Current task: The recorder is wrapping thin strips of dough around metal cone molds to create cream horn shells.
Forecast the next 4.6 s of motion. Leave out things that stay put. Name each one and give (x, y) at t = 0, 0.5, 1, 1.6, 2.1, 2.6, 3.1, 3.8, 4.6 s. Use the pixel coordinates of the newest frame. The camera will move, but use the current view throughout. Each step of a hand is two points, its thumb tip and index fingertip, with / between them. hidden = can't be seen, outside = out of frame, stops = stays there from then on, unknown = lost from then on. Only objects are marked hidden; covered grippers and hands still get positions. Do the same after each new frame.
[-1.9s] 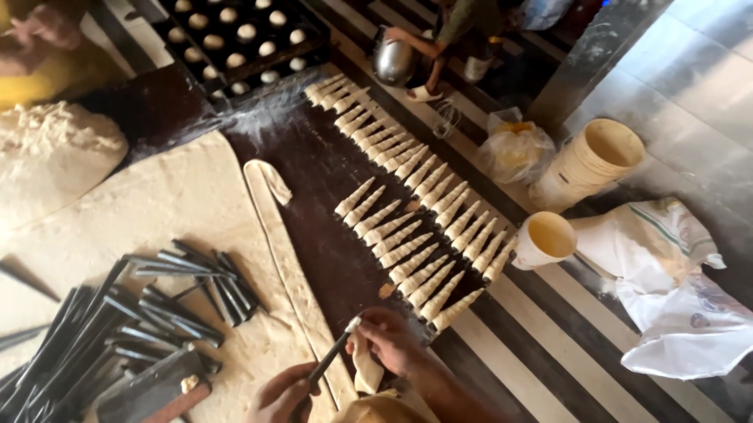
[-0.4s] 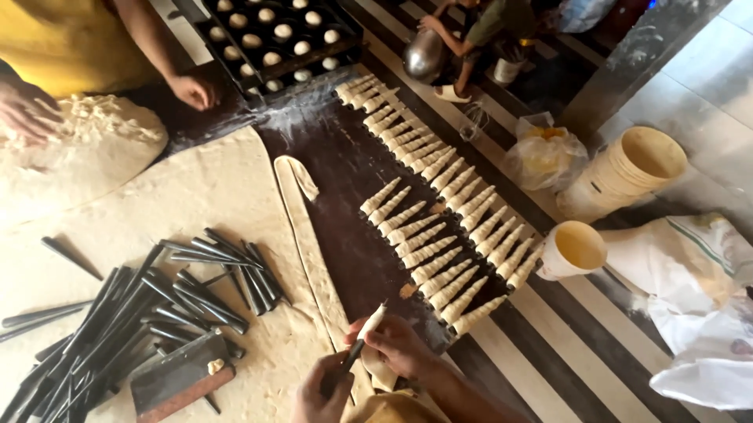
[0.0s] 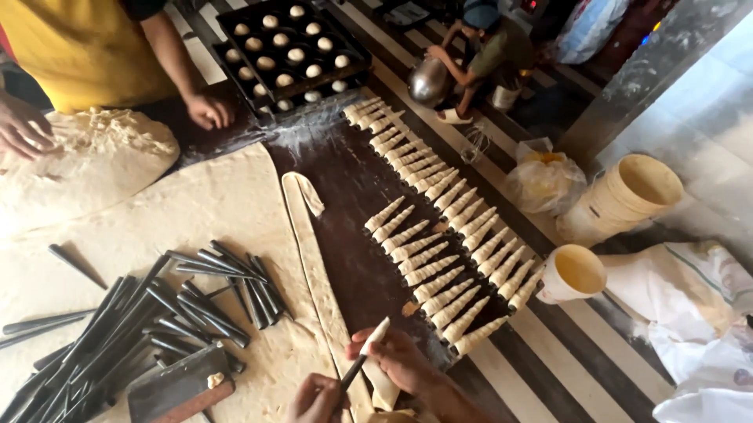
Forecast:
dark metal cone mold: (359, 361) (373, 349) (379, 344) (384, 340) (387, 344) (390, 334) (391, 332) (385, 330) (376, 318)
thin dough strip: (379, 367) (384, 358) (387, 346) (388, 338) (396, 335) (396, 330) (391, 330) (385, 330) (376, 318)
left hand: (335, 385)/(333, 386) (339, 366)/(345, 364) (341, 362)/(349, 360) (343, 359)/(356, 360) (348, 360)/(353, 358) (346, 356)/(352, 354) (343, 358)/(346, 354) stops
right hand: (370, 345)/(357, 339) (378, 341)/(371, 329) (379, 347)/(372, 331) (383, 347)/(376, 332) (384, 353)/(378, 335) (379, 350)/(371, 332) (372, 357)/(366, 331) (365, 358)/(356, 338) (361, 350)/(359, 347)

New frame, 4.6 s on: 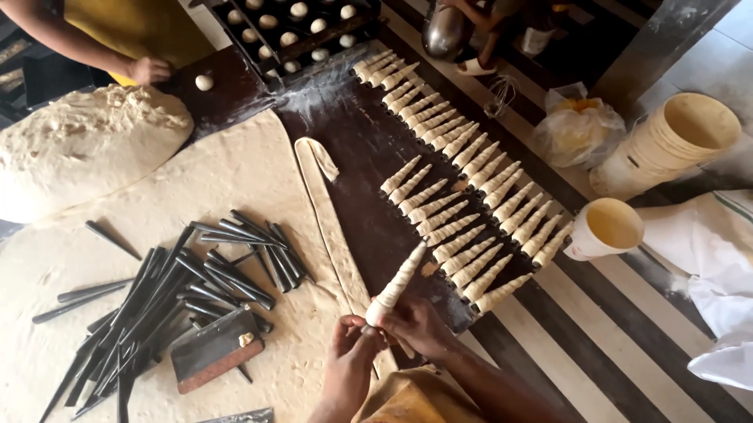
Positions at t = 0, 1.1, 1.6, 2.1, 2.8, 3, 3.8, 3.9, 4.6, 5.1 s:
dark metal cone mold: (395, 288) (390, 290) (369, 317) (345, 289) (380, 276) (377, 258) (391, 162) (392, 166) (381, 172) (381, 172)
thin dough strip: (395, 288) (390, 290) (369, 317) (345, 289) (380, 276) (377, 258) (392, 160) (393, 164) (382, 171) (382, 171)
thin dough strip: (320, 203) (320, 203) (320, 203) (320, 203) (320, 203) (320, 203) (320, 203) (320, 203) (301, 162) (356, 248)
left hand: (366, 330)/(362, 325) (361, 328)/(360, 326) (377, 337)/(355, 310) (338, 312)/(329, 304) (383, 294)/(371, 282) (384, 273)/(368, 261) (386, 176)/(382, 165) (384, 183)/(379, 170) (352, 321)/(350, 313) (341, 293)/(340, 283)
right hand: (381, 319)/(379, 316) (378, 322)/(376, 318) (368, 354)/(364, 342) (372, 362)/(369, 364) (391, 300)/(381, 297) (384, 288)/(376, 291) (417, 222)/(416, 210) (413, 213)/(410, 205) (329, 149)/(326, 139) (366, 228)/(364, 226)

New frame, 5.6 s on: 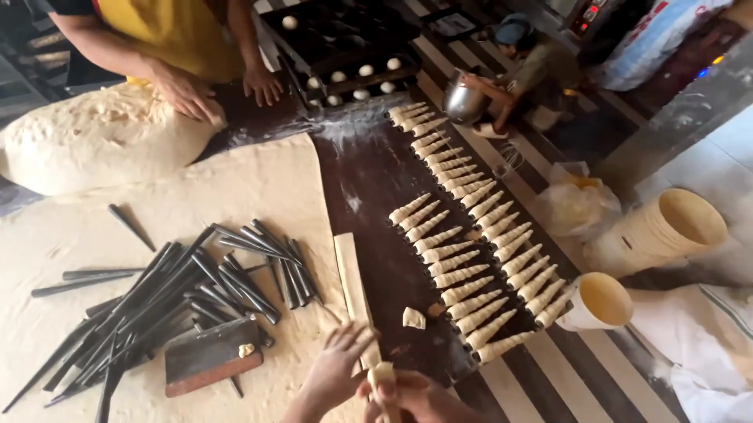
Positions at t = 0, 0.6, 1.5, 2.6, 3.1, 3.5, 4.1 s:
thin dough strip: (382, 382) (409, 381) (368, 372) (376, 349) (376, 372) (377, 368) (380, 367)
dark metal cone mold: hidden hidden hidden hidden (372, 345) (365, 352) (366, 363)
left hand: (364, 370)/(370, 330) outside (314, 285)/(314, 275) unknown
right hand: (379, 387)/(362, 395) (431, 337)/(413, 333) (372, 340)/(365, 346) (395, 319)/(388, 317) (393, 336)/(385, 331) (394, 331)/(385, 326) (396, 336)/(383, 335)

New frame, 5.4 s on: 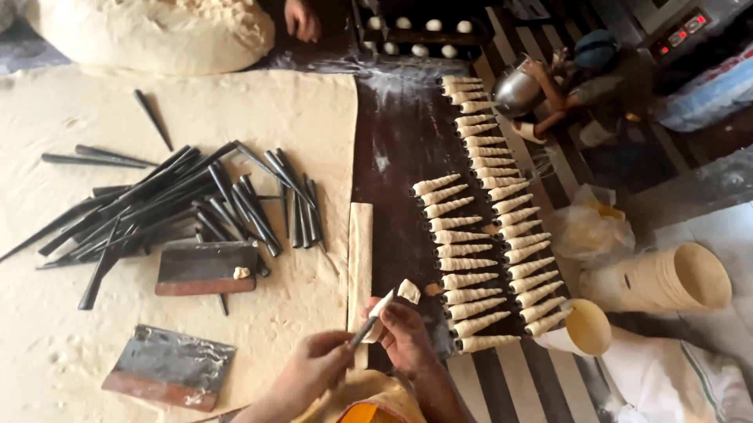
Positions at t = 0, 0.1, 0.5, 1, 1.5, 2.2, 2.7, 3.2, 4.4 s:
thin dough strip: (374, 322) (375, 325) (375, 322) (374, 315) (382, 300) (389, 294) (387, 300) (389, 308) (402, 318)
dark metal cone mold: (366, 325) (367, 324) (369, 321) (363, 317) (365, 307) (367, 302) (367, 303) (377, 308) (392, 318)
left hand: (348, 348)/(356, 344) (351, 348)/(357, 337) (351, 347)/(357, 333) (350, 328)/(349, 324) (344, 316)/(345, 317) (331, 303)/(342, 305) (333, 306)/(335, 304) (334, 313)/(337, 312) (344, 313)/(348, 317)
right hand: (386, 312)/(374, 304) (388, 313)/(376, 304) (390, 316)/(375, 302) (386, 308)/(375, 297) (381, 310)/(369, 301) (383, 299)/(382, 286) (379, 304)/(377, 286) (374, 313)/(372, 299) (374, 326)/(376, 306)

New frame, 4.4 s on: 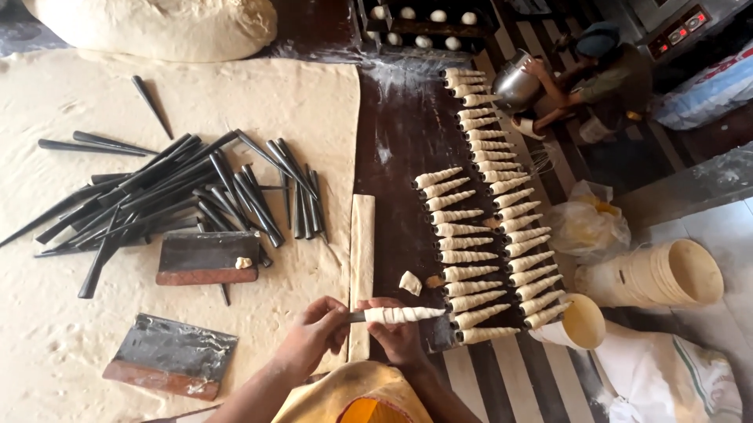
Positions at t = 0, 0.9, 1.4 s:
thin dough strip: (398, 315) (398, 308) (399, 299)
dark metal cone mold: (388, 315) (393, 308) (396, 299)

